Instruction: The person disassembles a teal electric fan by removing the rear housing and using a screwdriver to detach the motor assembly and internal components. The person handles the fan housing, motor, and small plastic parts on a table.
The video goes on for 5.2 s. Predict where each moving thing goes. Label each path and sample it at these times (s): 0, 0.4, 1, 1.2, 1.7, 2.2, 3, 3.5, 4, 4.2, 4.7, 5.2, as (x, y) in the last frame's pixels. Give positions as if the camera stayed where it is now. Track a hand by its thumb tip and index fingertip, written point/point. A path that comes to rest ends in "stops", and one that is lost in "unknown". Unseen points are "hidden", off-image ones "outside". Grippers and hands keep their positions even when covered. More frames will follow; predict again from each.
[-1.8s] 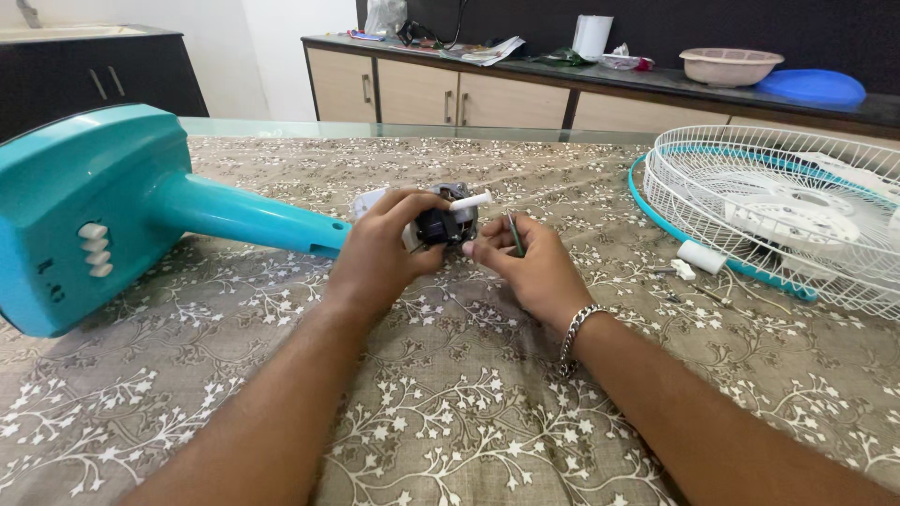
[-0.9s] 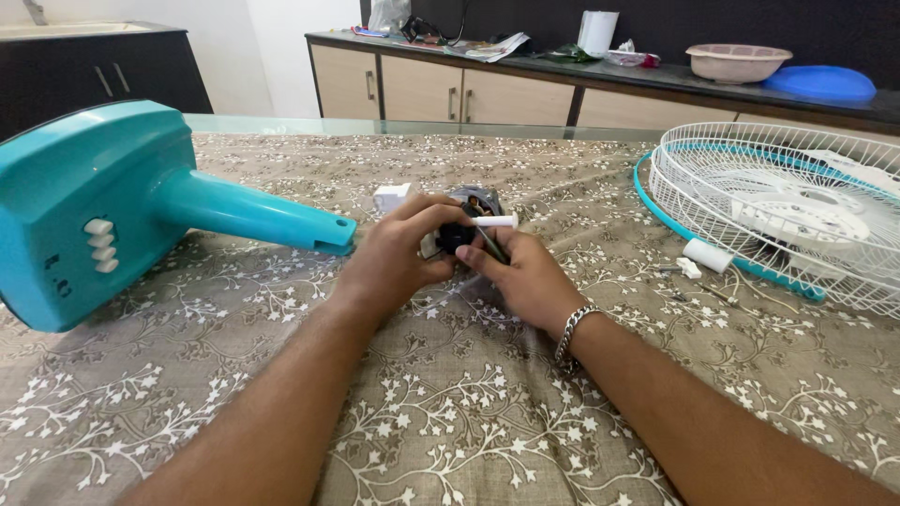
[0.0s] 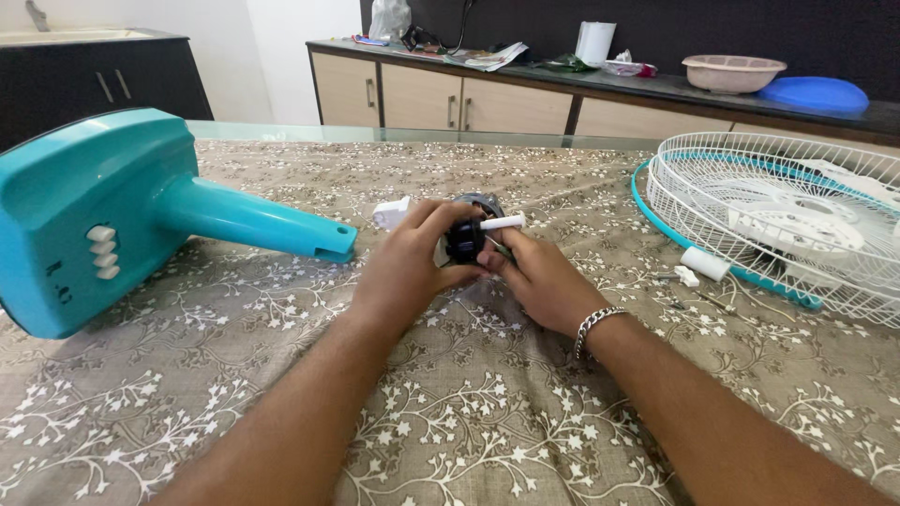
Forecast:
green-handled screwdriver: (503, 252) (508, 248) (536, 242) (603, 233) (670, 260) (623, 206) (528, 238) (560, 227) (599, 282) (585, 281) (578, 277) (587, 238)
white plastic oscillation knob: (505, 222) (511, 215) (503, 213) (497, 220) (502, 234) (501, 238) (487, 244) (509, 236) (554, 216) (530, 230) (517, 237) (528, 231)
black gearbox cover plate: (478, 232) (482, 228) (474, 226) (473, 230) (477, 240) (474, 243) (468, 249) (489, 243) (530, 220) (508, 232) (493, 241) (498, 242)
white plastic gear shaft: hidden hidden hidden hidden hidden hidden hidden (474, 238) (515, 207) (493, 221) (475, 238) (480, 234)
left hand: (478, 275)/(468, 210) (486, 270)/(474, 203) (478, 265)/(464, 201) (477, 273)/(463, 201) (498, 279)/(473, 215) (487, 282)/(473, 218) (476, 295)/(476, 218) (472, 282)/(469, 215) (463, 270)/(464, 216) (482, 261)/(458, 195) (493, 261)/(493, 206) (491, 255)/(491, 193)
right hand: (485, 255)/(487, 248) (498, 251)/(504, 246) (519, 246)/(526, 254) (584, 238)/(591, 247) (655, 274)/(669, 275) (578, 218)/(592, 247) (498, 231)/(494, 265) (523, 238)/(516, 241) (572, 208)/(563, 235) (549, 226)/(542, 239) (536, 226)/(513, 234) (540, 247)/(538, 225)

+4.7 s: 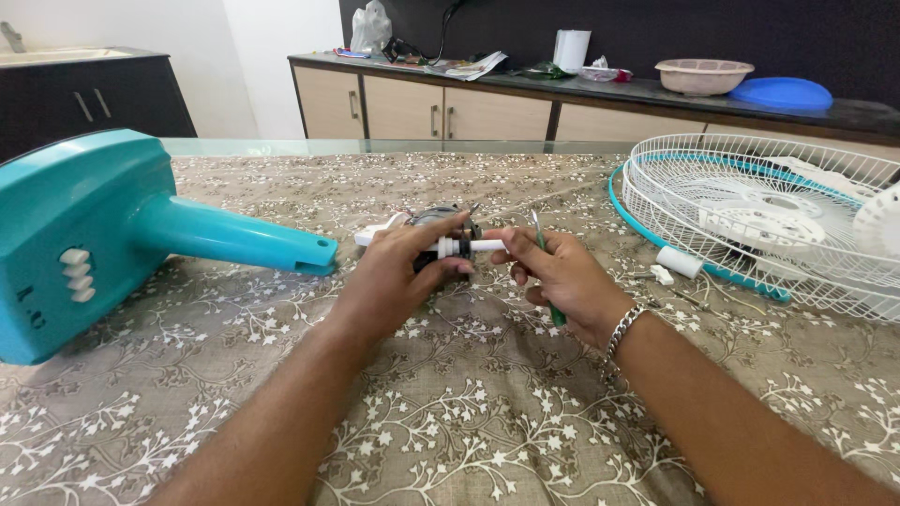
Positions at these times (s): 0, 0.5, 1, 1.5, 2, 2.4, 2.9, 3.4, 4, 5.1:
green-handled screwdriver: (550, 281) (556, 243) (556, 245) (565, 244) (551, 254) (553, 258) (554, 247) (553, 247) (555, 244) (572, 293)
white plastic oscillation knob: (489, 245) (500, 239) (502, 238) (498, 239) (495, 249) (501, 251) (504, 258) (507, 255) (511, 257) (530, 237)
black gearbox cover plate: (465, 250) (471, 251) (473, 251) (468, 250) (472, 258) (468, 261) (471, 263) (479, 261) stops
white plastic gear shaft: (449, 247) (452, 243) (456, 243) (451, 241) (459, 248) (456, 250) (459, 250) (462, 251) (467, 256) (463, 248)
left hand: (466, 269)/(464, 216) (463, 263)/(461, 204) (439, 236)/(438, 243) (432, 236)/(431, 246) (441, 244)/(434, 255) (439, 245)/(433, 253) (442, 249)/(439, 249) (444, 260)/(444, 250) (447, 272)/(447, 251) (438, 259)/(441, 239)
right hand: (506, 234)/(486, 242) (512, 254)/(510, 232) (511, 252)/(508, 238) (512, 256)/(516, 234) (517, 253)/(512, 262) (505, 262)/(514, 256) (517, 237)/(519, 267) (515, 233)/(511, 261) (517, 229)/(519, 254) (540, 216)/(547, 248)

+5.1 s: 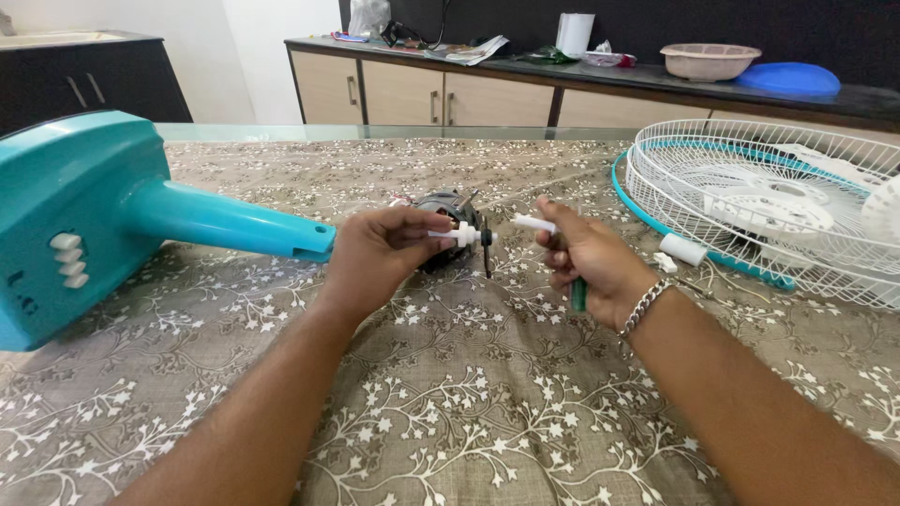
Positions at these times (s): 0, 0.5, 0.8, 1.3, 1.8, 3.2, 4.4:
green-handled screwdriver: (577, 281) (638, 221) (610, 211) (566, 277) (652, 220) (565, 223) (661, 216)
white plastic oscillation knob: (534, 224) (618, 230) (617, 234) (616, 241) (613, 254) stops
black gearbox cover plate: (487, 245) (460, 210) (483, 222) (522, 223) (628, 231) (628, 249) (628, 249)
white plastic gear shaft: (465, 235) (437, 205) (463, 216) (482, 227) (468, 216) (486, 241) (632, 223)
left hand: (440, 245)/(444, 225) (420, 222)/(413, 203) (442, 231)/(429, 218) (454, 246)/(439, 237) (442, 233)/(428, 228) (483, 264)/(476, 228) (359, 195)/(345, 197)
right hand: (545, 202)/(552, 235) (609, 238)/(628, 238) (553, 217)/(571, 216) (533, 217)/(518, 223) (631, 235)/(635, 219) (523, 227)/(518, 231) (645, 233)/(653, 231)

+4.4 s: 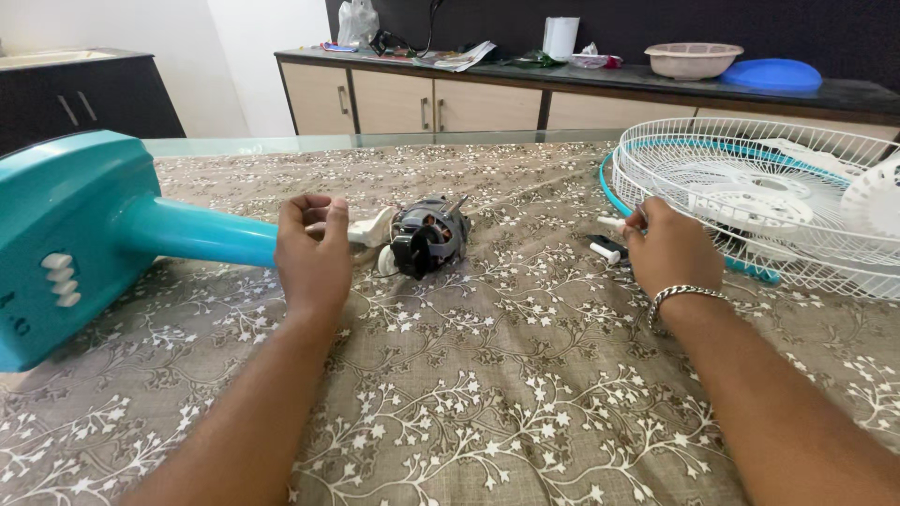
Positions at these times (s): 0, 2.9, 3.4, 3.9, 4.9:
grey and black fan motor: (426, 235) (429, 235) (459, 228) (467, 226) (430, 232)
green-handled screwdriver: (643, 215) (536, 62) (497, 231) (516, 235) (496, 249)
white plastic gear shaft: (613, 224) (630, 270) stops
left hand: (343, 205)/(330, 208) (422, 278)/(417, 217) (468, 259)/(460, 202) (472, 271)/(443, 189) (445, 276)/(413, 193)
right hand: (627, 233)/(635, 231) outside/(475, 27) (450, 240)/(472, 235) (468, 233)/(473, 230) (496, 265)/(485, 237)

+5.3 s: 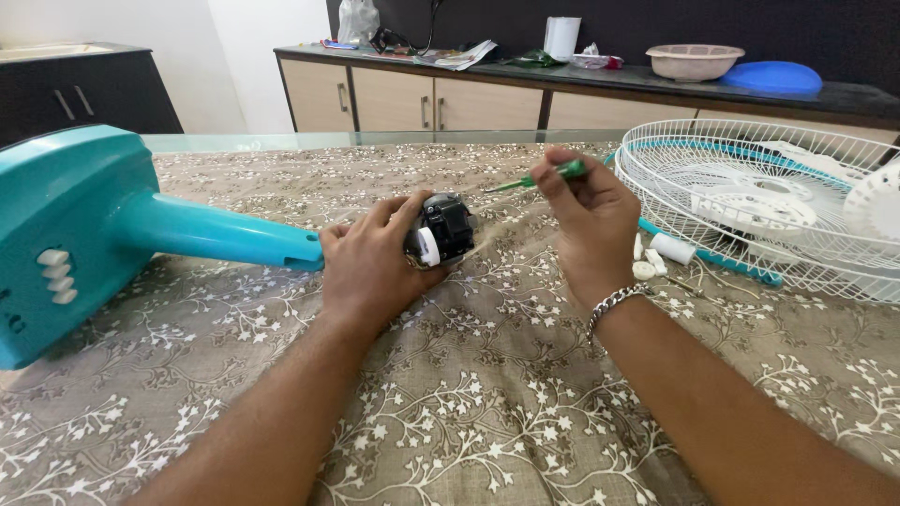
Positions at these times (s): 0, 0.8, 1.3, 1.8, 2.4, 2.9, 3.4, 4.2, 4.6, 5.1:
green-handled screwdriver: (541, 177) (462, 239) (456, 215) (451, 213) (441, 211) (439, 211) (456, 202) (430, 204) (436, 207) (449, 220)
right hand: (542, 170)/(544, 156) (458, 244)/(445, 220) (442, 229)/(437, 196) (439, 226)/(433, 189) (441, 220)/(418, 181) (436, 214)/(428, 187) (452, 220)/(426, 204) (430, 230)/(414, 210) (439, 224)/(431, 194) (441, 233)/(434, 207)

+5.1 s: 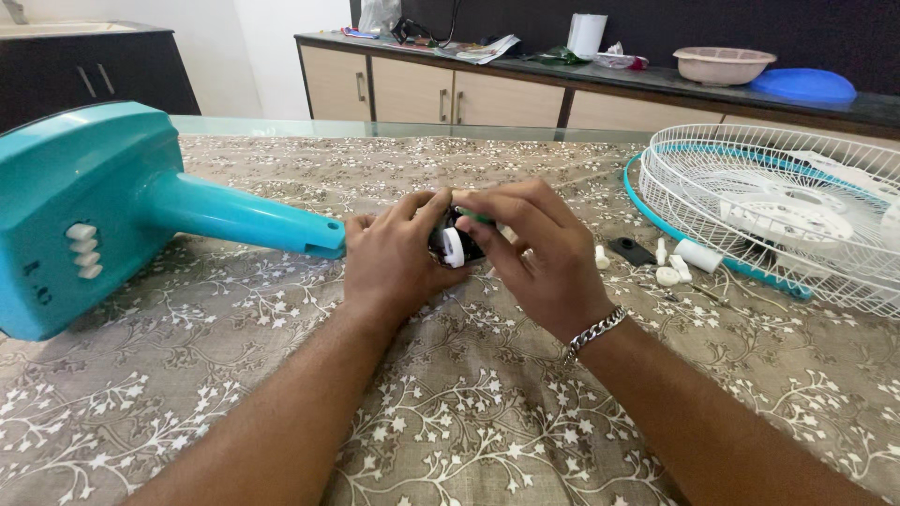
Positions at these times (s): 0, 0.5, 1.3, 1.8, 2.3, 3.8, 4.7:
left hand: (469, 278)/(449, 189) (469, 275)/(448, 191) (463, 280)/(448, 191) (470, 273)/(450, 190) (466, 276)/(451, 186) (465, 286)/(453, 192) (464, 277)/(469, 203)
right hand: (467, 228)/(462, 201) (477, 239)/(467, 214) (478, 245)/(465, 222) (469, 249)/(462, 227) (464, 243)/(457, 224) (488, 228)/(488, 193) (470, 227)/(486, 218)

